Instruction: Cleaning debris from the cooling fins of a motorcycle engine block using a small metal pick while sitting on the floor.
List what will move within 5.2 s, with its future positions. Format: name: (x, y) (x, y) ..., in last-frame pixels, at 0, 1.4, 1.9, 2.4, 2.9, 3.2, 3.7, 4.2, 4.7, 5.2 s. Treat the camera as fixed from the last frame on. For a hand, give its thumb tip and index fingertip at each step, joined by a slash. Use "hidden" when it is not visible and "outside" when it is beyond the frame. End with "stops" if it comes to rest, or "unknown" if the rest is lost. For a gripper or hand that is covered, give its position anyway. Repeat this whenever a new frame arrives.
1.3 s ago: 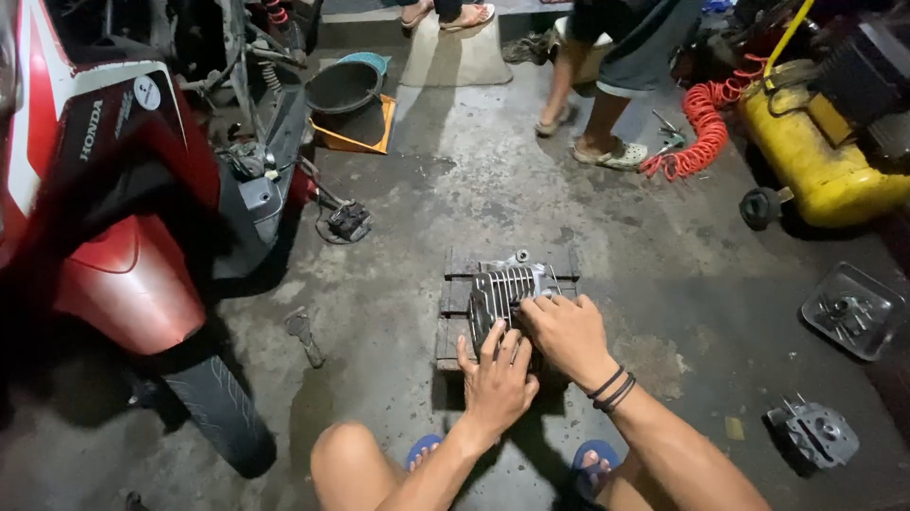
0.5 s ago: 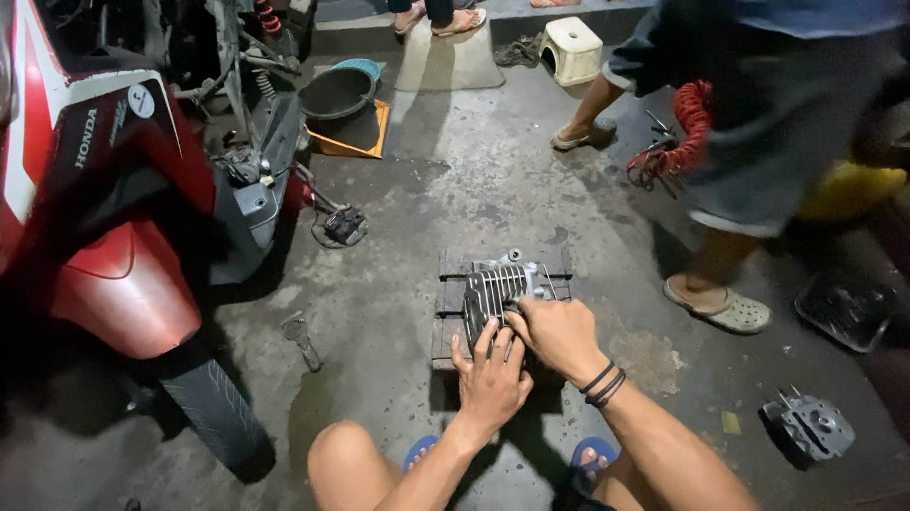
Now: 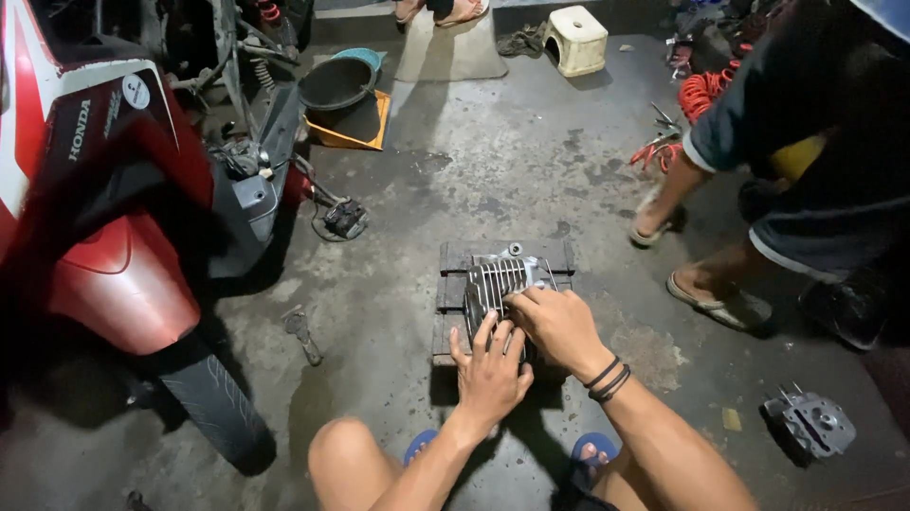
small metal pick: (508, 301) (553, 275) (571, 268) (559, 270) (521, 271) (501, 278) stops
left hand: (521, 362)/(519, 334) (514, 335)/(504, 296) (510, 332)/(501, 291) (460, 263)/(446, 252) (462, 249)/(449, 240) (458, 245)/(459, 237) (473, 256)/(466, 246) stops
right hand: (516, 310)/(511, 301) (555, 273)/(566, 280) (580, 271)/(577, 261) (574, 275)/(568, 263) (531, 264)/(530, 257) (508, 272)/(507, 269) (504, 281)/(511, 283) (498, 281)/(505, 279) stops

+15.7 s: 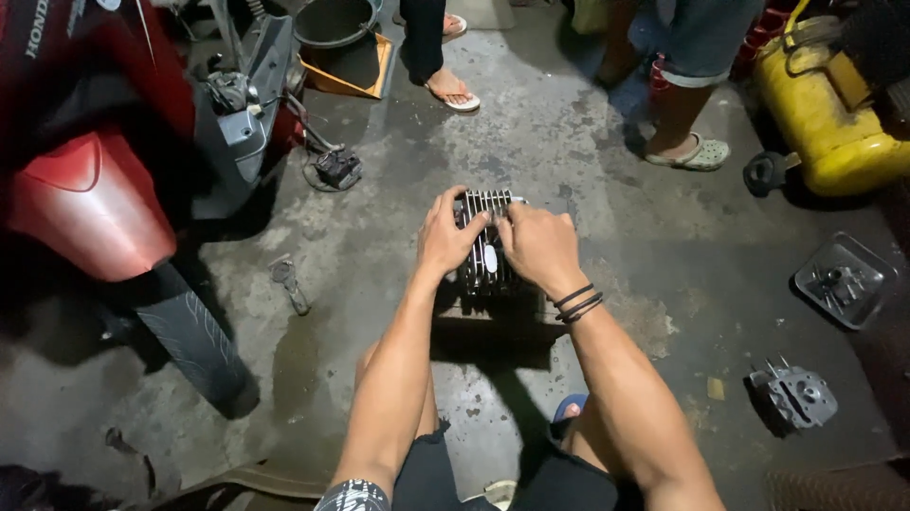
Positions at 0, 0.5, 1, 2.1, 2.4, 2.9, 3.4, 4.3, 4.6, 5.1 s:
right hand: (502, 224)/(512, 226) (497, 224)/(508, 228) (498, 229)/(509, 232) (496, 230)/(508, 234) (499, 230)/(512, 230) (499, 229)/(512, 232) (502, 232)/(513, 232) (503, 228)/(513, 233) (502, 227)/(512, 234) (496, 241)/(518, 181)

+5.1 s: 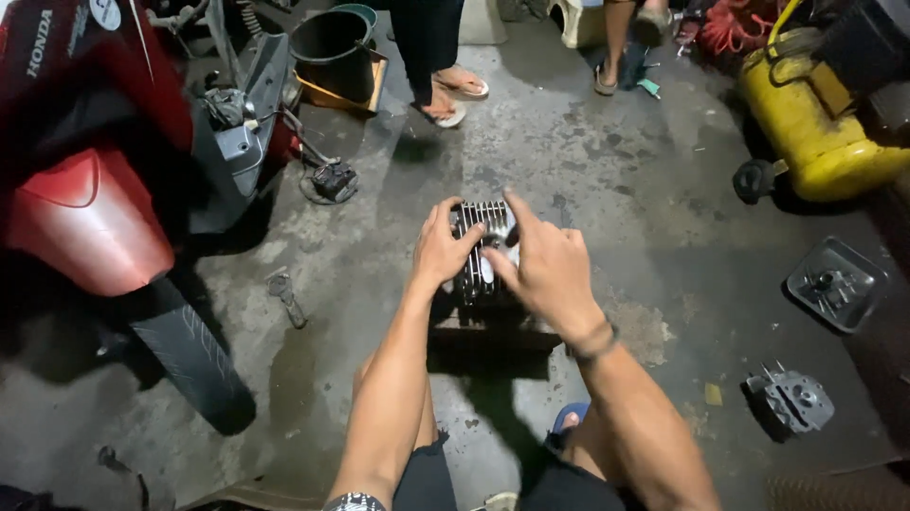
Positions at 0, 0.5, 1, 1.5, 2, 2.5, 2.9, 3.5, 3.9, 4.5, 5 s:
right hand: (491, 250)/(512, 191) (505, 252)/(509, 195) (489, 240)/(489, 235) (494, 245)/(503, 241) (495, 244)/(501, 241) (492, 240)/(499, 240) (493, 236)/(500, 234) (495, 242)/(501, 242) (498, 242)/(505, 239) (504, 233)/(508, 235) (514, 236)/(521, 234)

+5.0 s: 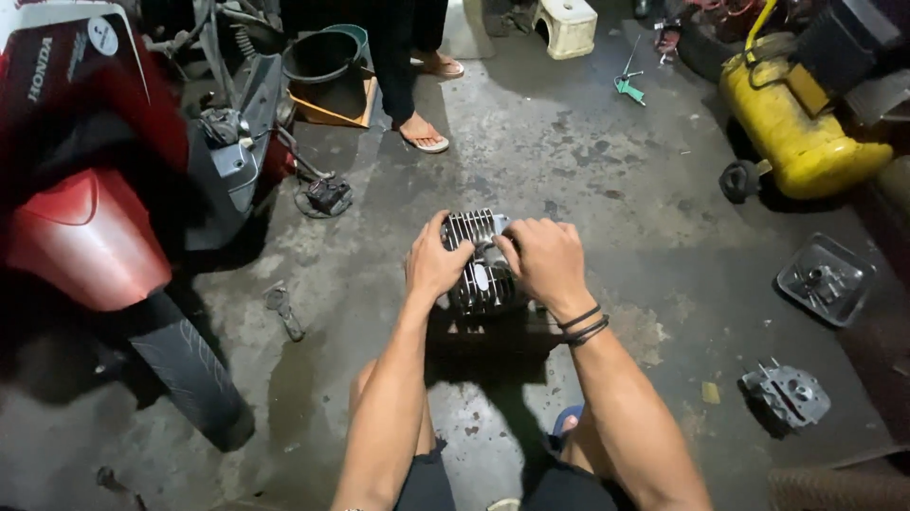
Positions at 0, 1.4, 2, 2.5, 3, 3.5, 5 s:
right hand: (503, 241)/(510, 239) (493, 254)/(495, 249) (498, 245)/(499, 240) (499, 250)/(505, 244) (493, 258)/(493, 251) (485, 256)/(498, 254) (491, 250)/(498, 250)

